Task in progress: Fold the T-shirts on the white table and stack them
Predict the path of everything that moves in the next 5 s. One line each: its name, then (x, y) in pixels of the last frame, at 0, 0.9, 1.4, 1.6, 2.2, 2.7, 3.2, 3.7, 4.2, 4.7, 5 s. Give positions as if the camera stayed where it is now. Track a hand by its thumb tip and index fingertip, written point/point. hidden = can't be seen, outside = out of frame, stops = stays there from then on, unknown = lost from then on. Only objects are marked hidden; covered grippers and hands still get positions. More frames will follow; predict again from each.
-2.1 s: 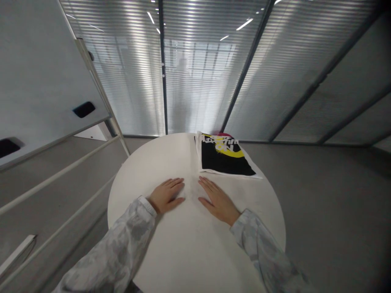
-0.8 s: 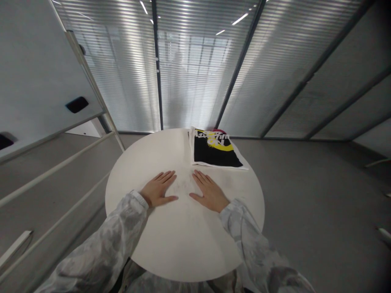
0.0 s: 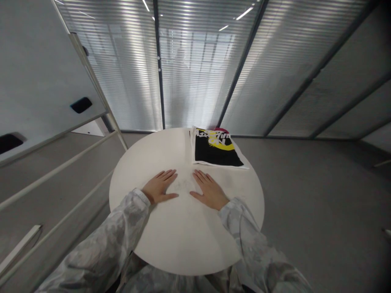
black T-shirt with yellow and white print: (217, 148) (217, 148) (217, 148) (217, 148) (217, 148) (217, 148) (215, 148) (203, 158) (187, 164) (191, 175) (183, 170)
right hand: (191, 193)/(192, 174) (191, 192)/(192, 173) (191, 193)/(192, 174) (191, 193)/(192, 174) (191, 192)/(191, 174) (209, 160)/(213, 154) (213, 156)/(212, 155) (184, 180)/(180, 176) (200, 170)/(194, 164) (190, 171)/(187, 162) (188, 173)/(187, 163)

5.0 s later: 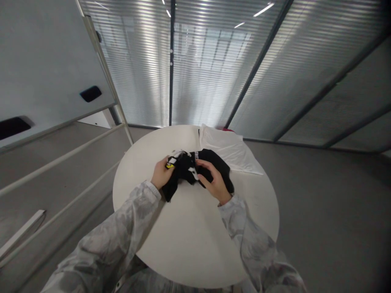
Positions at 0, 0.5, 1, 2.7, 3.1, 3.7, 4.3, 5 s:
black T-shirt with yellow and white print: (192, 169) (163, 149) (162, 146) (189, 171) (182, 174) (171, 164) (164, 157) (168, 155)
left hand: (173, 165)/(175, 160) (158, 150)/(154, 140) (169, 157)/(169, 146) (150, 143)/(146, 142) (156, 155)/(150, 145) (156, 149)/(153, 143) (157, 152)/(157, 146) (161, 163)/(164, 158)
right hand: (199, 174)/(198, 163) (199, 173)/(199, 161) (196, 175)/(193, 168) (250, 164)/(237, 161) (181, 166)/(186, 155) (187, 143)/(188, 135) (168, 159)/(169, 149) (175, 180)/(175, 175)

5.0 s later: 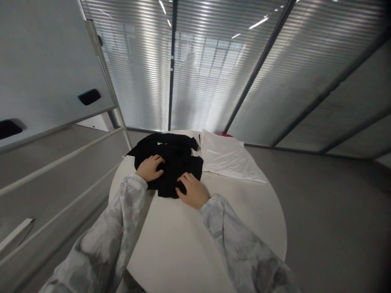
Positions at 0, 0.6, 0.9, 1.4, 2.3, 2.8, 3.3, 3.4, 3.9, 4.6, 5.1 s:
black T-shirt with yellow and white print: (170, 163) (172, 170) (163, 203) stops
white T-shirt: (229, 157) (230, 156) (223, 157) (188, 170) (165, 150) (170, 159) (167, 156) (166, 156) (168, 152) (158, 164) (156, 161)
white T-shirt: hidden hidden hidden (231, 157) (231, 157) (231, 157) (231, 157) (231, 157) (231, 157) (231, 157) (222, 167)
left hand: (162, 170)/(165, 165) (166, 163)/(159, 170) (176, 171)/(173, 165) (170, 157)/(168, 163) (125, 110)/(131, 115) (157, 161)/(150, 162) (136, 140)/(132, 142) (143, 149)/(138, 147) (146, 153)/(144, 156) (154, 175)/(148, 174) (173, 164)/(172, 163)
right hand: (176, 189)/(176, 184) (216, 164)/(214, 163) (209, 163)/(205, 164) (193, 176)/(196, 164) (196, 119)/(190, 125) (181, 156)/(184, 154) (188, 139)/(190, 134) (182, 152)/(184, 146) (183, 158)/(183, 159) (213, 159)/(214, 161) (198, 185)/(201, 188)

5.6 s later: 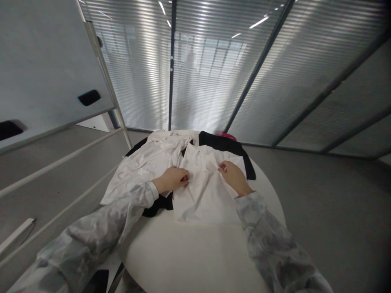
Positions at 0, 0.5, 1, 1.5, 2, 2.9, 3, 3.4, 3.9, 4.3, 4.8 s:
white T-shirt: (206, 183) (203, 186) (204, 189) (202, 143) (176, 151) (161, 145) (156, 150) (162, 161) (160, 159) (158, 156) (158, 156)
left hand: (186, 184)/(186, 182) (190, 201)/(187, 201) (201, 171)/(193, 166) (168, 111)/(172, 119) (156, 137)/(151, 132) (122, 113)/(122, 119) unknown
right hand: (219, 170)/(219, 169) (226, 207)/(227, 208) (219, 177)/(222, 181) (246, 113)/(235, 119) (193, 145)/(196, 139) (174, 135)/(171, 132) (165, 151)/(161, 147) (181, 164)/(187, 160) (186, 160)/(185, 159) (215, 162)/(217, 163) (222, 156)/(222, 159)

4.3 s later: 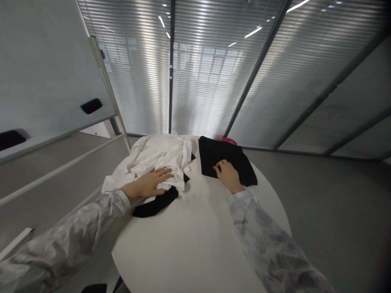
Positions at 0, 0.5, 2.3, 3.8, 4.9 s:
black T-shirt with small white mark: (226, 160) (226, 162) (186, 190) (174, 184) (162, 149)
left hand: (164, 193)/(174, 178) (174, 185)/(177, 174) unknown
right hand: (216, 168)/(217, 168) (223, 162)/(223, 165) (228, 181)/(227, 180) (206, 157)/(202, 160) (192, 121)/(191, 124)

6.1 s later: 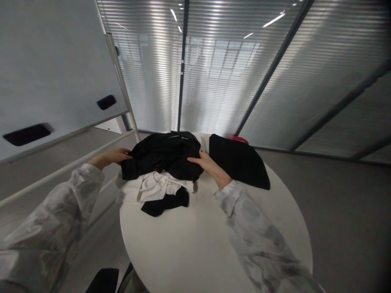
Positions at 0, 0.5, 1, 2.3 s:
plain black T-shirt: (238, 161) (237, 161) (231, 178) (242, 212)
left hand: (138, 159)/(133, 159) (137, 158)/(134, 153) (179, 171)/(181, 167) (216, 257)/(234, 255)
right hand: (188, 159)/(189, 157) (225, 166)/(230, 163) (216, 185)/(219, 190) (242, 175)/(245, 177)

